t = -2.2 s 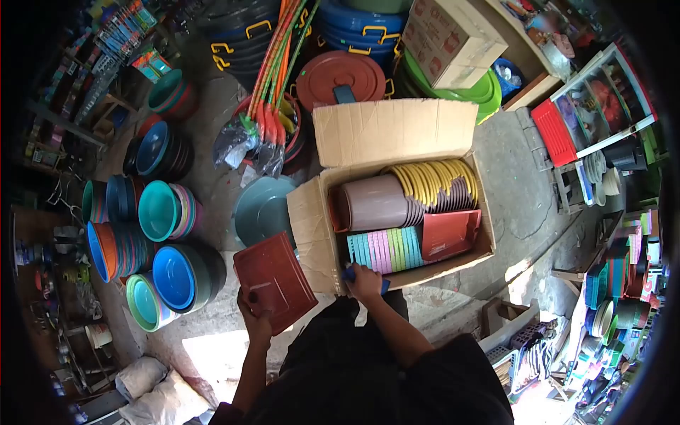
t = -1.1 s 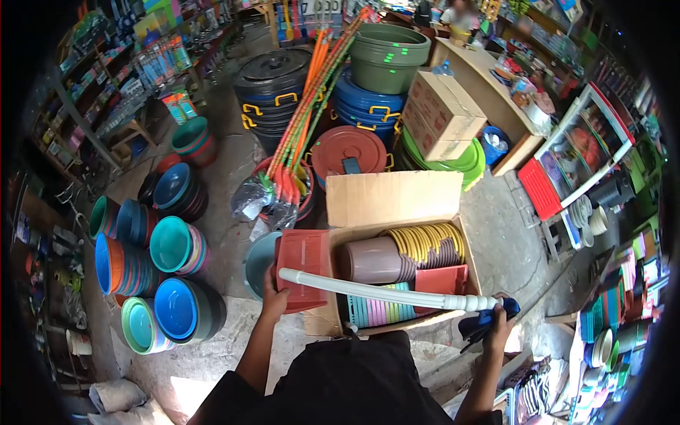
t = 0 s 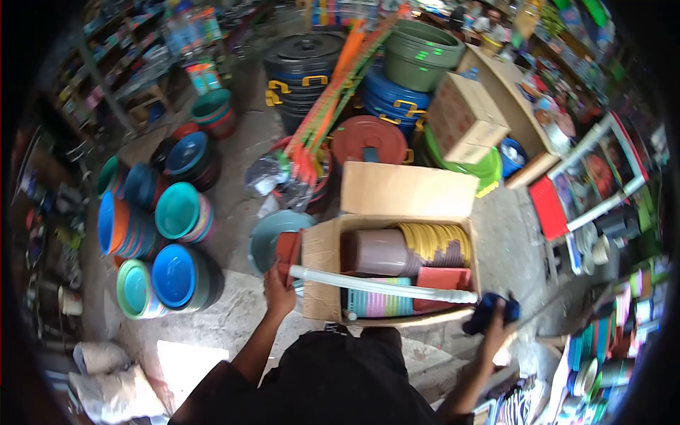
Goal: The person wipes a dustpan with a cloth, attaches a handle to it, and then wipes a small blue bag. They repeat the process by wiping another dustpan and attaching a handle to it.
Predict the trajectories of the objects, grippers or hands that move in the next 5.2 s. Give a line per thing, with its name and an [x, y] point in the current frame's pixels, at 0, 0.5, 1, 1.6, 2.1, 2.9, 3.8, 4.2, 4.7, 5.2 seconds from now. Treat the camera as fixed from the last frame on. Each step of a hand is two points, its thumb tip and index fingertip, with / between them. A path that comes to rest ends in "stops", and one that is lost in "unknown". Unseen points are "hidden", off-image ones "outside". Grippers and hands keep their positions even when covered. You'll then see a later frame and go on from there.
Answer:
red-brown dustpan: [288, 255] [356, 256] [395, 281] [388, 241] [350, 264] [257, 373] [217, 382] [206, 401] [207, 408] outside
white dustpan handle: [382, 288] [423, 347] [416, 383] [442, 323] [432, 323] [321, 359] [191, 338] [138, 352] [128, 396] outside
blue cloth: [491, 312] [397, 313] [418, 331] [499, 381] [514, 351] [394, 326] [159, 280] [85, 304] [72, 385] hidden
left hand: [289, 285]/[278, 258] [371, 302]/[368, 270] [404, 320]/[424, 296] [418, 276]/[432, 249] [395, 296]/[394, 270] [257, 412]/[240, 405] [168, 408]/[172, 405] [151, 415]/[157, 417] outside outside
right hand: [498, 302]/[505, 293] [365, 322]/[393, 288] [416, 343]/[426, 334] [495, 384]/[507, 373] [520, 346]/[519, 346] [390, 318]/[389, 312] [152, 280]/[160, 276] [82, 307]/[88, 303] [75, 387]/[75, 391] unknown

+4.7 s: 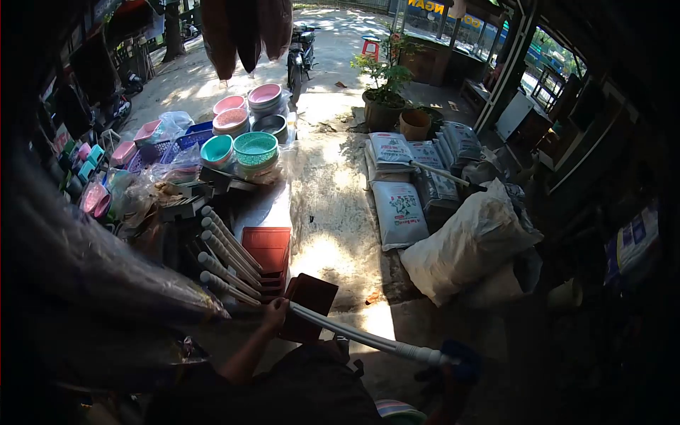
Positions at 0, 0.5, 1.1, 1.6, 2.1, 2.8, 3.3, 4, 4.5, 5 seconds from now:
red-brown dustpan: [308, 307] [299, 258] [264, 247] [271, 243] [271, 248] [264, 240] [264, 240] [264, 240] hidden hidden
white dustpan handle: [367, 339] [311, 230] [241, 227] [241, 239] [238, 237] [236, 232] [236, 232] hidden hidden hidden
blue cloth: [457, 361] [359, 188] [227, 173] [212, 199] [219, 194] [318, 248] [255, 314] [186, 383] [149, 386] [97, 377]
left hand: [286, 298]/[286, 299] [286, 274]/[277, 269] [212, 209]/[187, 199] [218, 219]/[201, 216] [220, 222]/[199, 218] [347, 359]/[336, 364] [374, 418]/[369, 420] outside outside outside
right hand: [445, 364]/[450, 350] [349, 194]/[344, 180] [230, 180]/[215, 171] [216, 202]/[202, 197] [225, 199]/[207, 196] [317, 253]/[317, 248] [378, 302]/[379, 293] [186, 385]/[180, 376] [145, 386]/[147, 384] [95, 380]/[97, 379]

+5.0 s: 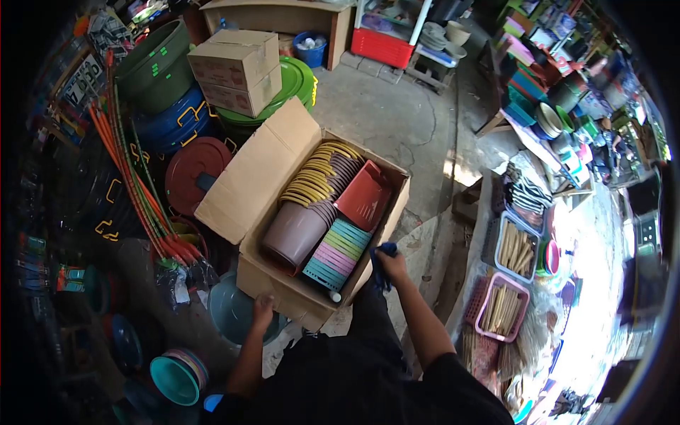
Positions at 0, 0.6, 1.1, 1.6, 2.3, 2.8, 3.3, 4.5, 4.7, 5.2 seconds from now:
blue cloth: [382, 260] [360, 180] [350, 207] [382, 244] [410, 207] [336, 284] [366, 328] [337, 303] [358, 275] [366, 309]
red-brown dustpan: [364, 195] [364, 194] [345, 194] [335, 238] [349, 279] [358, 271] [326, 295] [330, 309] [321, 316] [300, 322]
left hand: [272, 296]/[271, 293] [312, 337]/[303, 336] [330, 298]/[318, 297] [328, 255]/[307, 259] [344, 315]/[321, 310] [337, 323]/[335, 311] [306, 353]/[302, 337] [307, 367]/[302, 349] [301, 374]/[296, 354] [282, 383]/[277, 361]
right hand: [377, 251]/[379, 251] [354, 175]/[363, 178] [351, 213]/[349, 203] [380, 263]/[370, 262] [414, 202]/[407, 199] [336, 307]/[321, 279] [398, 334]/[365, 337] [357, 319]/[323, 309] [359, 304]/[340, 278] [384, 326]/[363, 325]

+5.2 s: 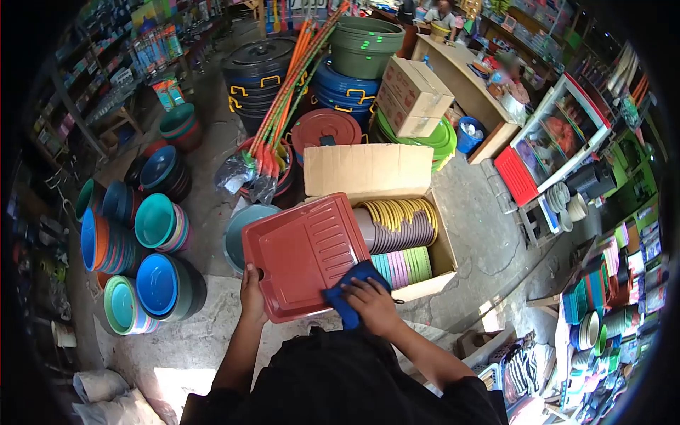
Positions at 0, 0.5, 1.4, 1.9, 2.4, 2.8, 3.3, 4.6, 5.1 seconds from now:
blue cloth: [356, 290] [376, 278] [365, 248] [309, 278] [377, 262] [317, 276] [375, 238] [331, 287] [326, 288]
red-brown dustpan: [306, 256] [321, 287] [325, 291] [305, 239] [299, 246] [311, 257] [313, 287] [236, 321] [248, 319]
white dustpan handle: hidden hidden hidden hidden hidden hidden hidden [324, 297] [334, 284]
left hand: [251, 266]/[263, 256] [301, 327]/[297, 315] [285, 286]/[295, 299] [284, 253]/[294, 251] [245, 250]/[267, 246] [260, 263]/[280, 260] [272, 279]/[284, 280] [233, 346]/[215, 339] [245, 340]/[225, 331]
right hand: [353, 315]/[342, 297] [379, 291]/[370, 282] [352, 260]/[356, 243] [304, 316]/[290, 279] [359, 281]/[364, 263] [314, 298]/[309, 270] [367, 246]/[373, 240] [327, 292]/[340, 286] [319, 295]/[332, 286]

